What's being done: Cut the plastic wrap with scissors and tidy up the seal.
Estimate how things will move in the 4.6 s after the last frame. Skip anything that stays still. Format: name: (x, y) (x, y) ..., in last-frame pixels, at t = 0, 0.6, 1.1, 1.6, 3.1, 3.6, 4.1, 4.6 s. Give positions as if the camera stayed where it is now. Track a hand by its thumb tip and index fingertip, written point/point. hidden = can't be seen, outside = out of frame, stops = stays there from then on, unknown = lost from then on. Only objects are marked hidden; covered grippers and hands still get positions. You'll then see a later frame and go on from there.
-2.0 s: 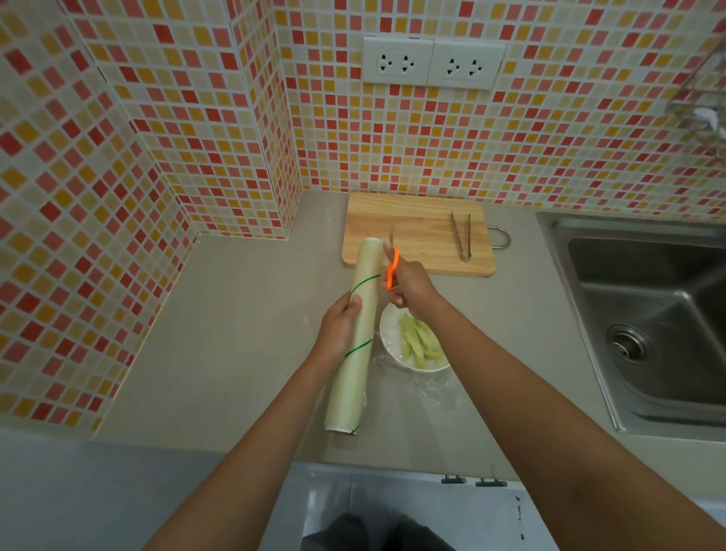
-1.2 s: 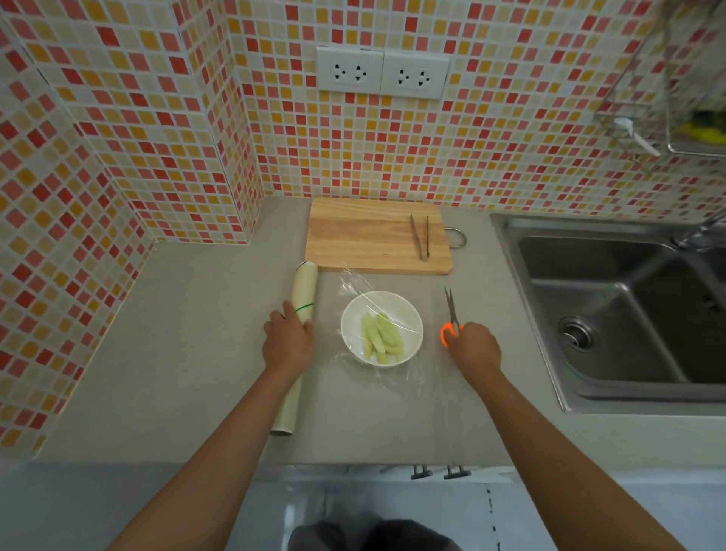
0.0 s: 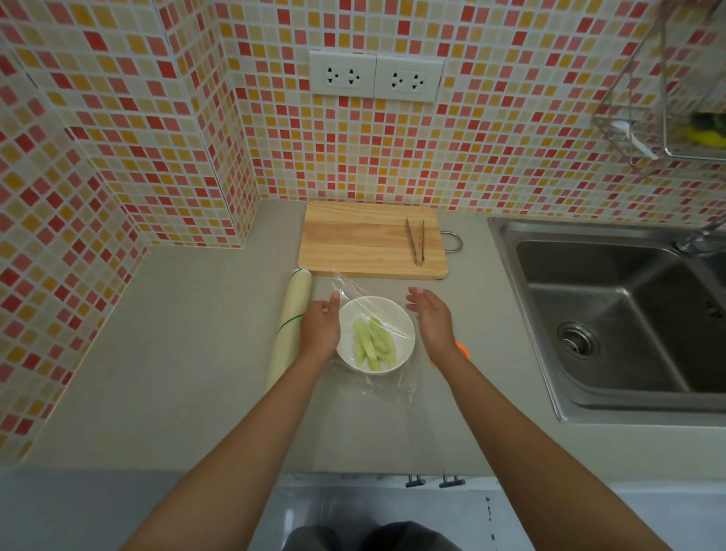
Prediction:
left hand: (336, 292)/(337, 310) (338, 295)/(341, 316) (336, 298)/(344, 312) (340, 303)/(346, 311) (306, 294)/(334, 300) (343, 297)/(348, 285) (345, 282)/(351, 273) (349, 293)/(340, 277)
right hand: (416, 294)/(405, 294) (408, 305)/(394, 310) (411, 304)/(399, 315) (412, 304)/(396, 302) (413, 301)/(398, 299) (413, 302)/(397, 298) (401, 286)/(404, 309) (401, 301)/(404, 303)

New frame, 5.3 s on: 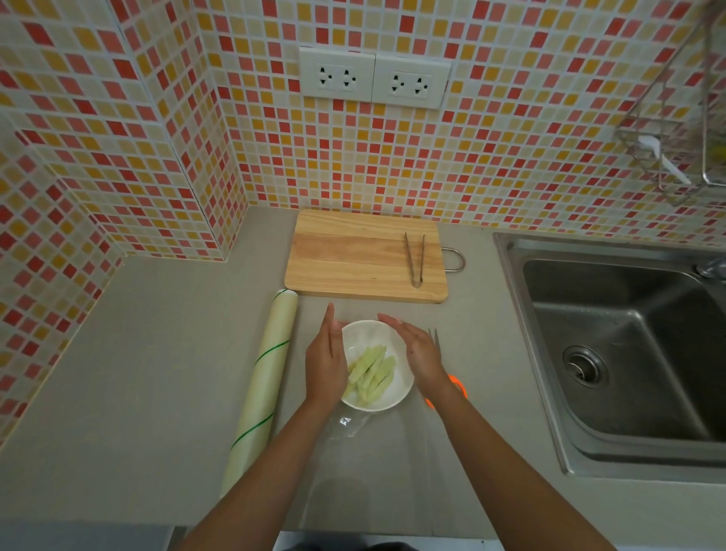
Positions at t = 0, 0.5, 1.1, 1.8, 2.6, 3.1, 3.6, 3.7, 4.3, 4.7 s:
left hand: (333, 322)/(331, 303) (327, 316)/(340, 338) (337, 322)/(345, 357) (343, 316)/(332, 350) (339, 329)/(334, 349) (329, 338)/(332, 327) (342, 301)/(351, 297) (325, 298)/(335, 302) (331, 315)/(331, 349) (337, 320)/(334, 358)
right hand: (396, 322)/(378, 319) (409, 335)/(394, 328) (415, 342)/(402, 333) (417, 343)/(403, 334) (415, 344)/(400, 335) (416, 346)/(401, 337) (411, 331)/(395, 329) (411, 332)/(397, 329) (407, 334)/(394, 341) (410, 334)/(395, 343)

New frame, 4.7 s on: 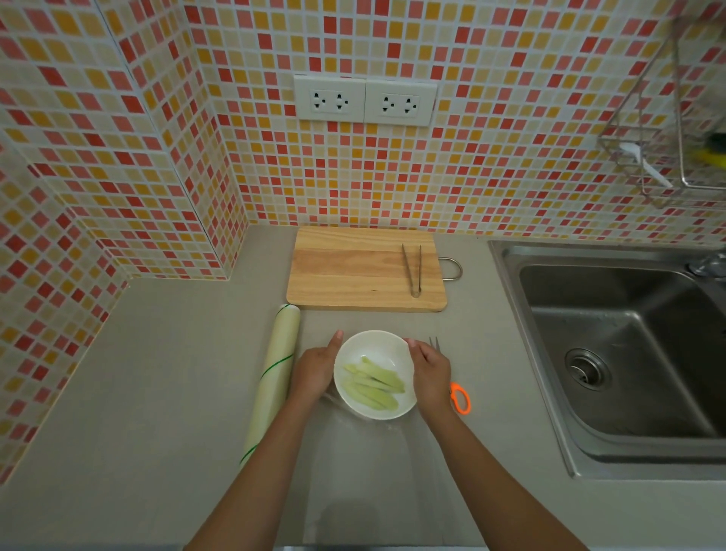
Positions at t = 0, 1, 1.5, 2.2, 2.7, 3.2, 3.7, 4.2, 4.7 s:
film-covered white bowl of cucumber slices: (375, 375) (375, 377) (377, 379) (375, 385) (372, 384) (370, 386) (367, 383) (375, 368) (371, 359)
left hand: (339, 332)/(337, 370) (332, 353)/(330, 342) (316, 336)/(326, 335) (335, 338)/(358, 339) (314, 338)/(322, 330) (332, 335)/(352, 336) (326, 386)/(319, 369) (327, 337)/(348, 346) (335, 319)/(347, 340)
right hand: (411, 344)/(397, 352) (414, 347)/(395, 344) (416, 340)/(402, 335) (391, 333)/(373, 339) (391, 329)/(378, 331) (392, 339)/(375, 351) (395, 346)/(378, 345) (400, 333)/(387, 328) (404, 328)/(389, 334)

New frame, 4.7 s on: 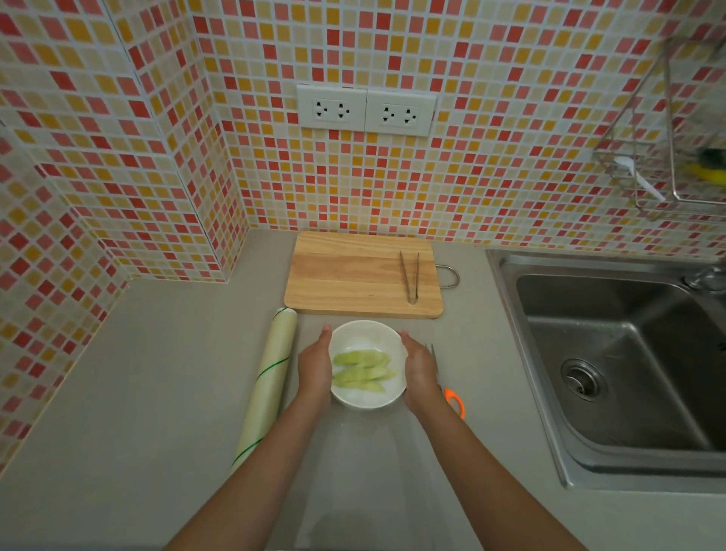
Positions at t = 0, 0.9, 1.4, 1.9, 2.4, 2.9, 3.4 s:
film-covered white bowl of cucumber slices: (366, 364) (370, 379) (372, 367) (370, 365) (369, 356) (368, 351) (363, 358)
left hand: (332, 322)/(343, 344) (342, 330)/(361, 347) (319, 318)/(350, 334) (332, 326)/(358, 344) (326, 318)/(355, 335) (321, 325)/(348, 337) (320, 322)/(344, 328)
right hand: (400, 333)/(385, 339) (398, 347)/(382, 344) (406, 334)/(389, 344) (402, 333)/(383, 340) (417, 335)/(391, 329) (422, 334)/(389, 332) (401, 343)/(387, 331)

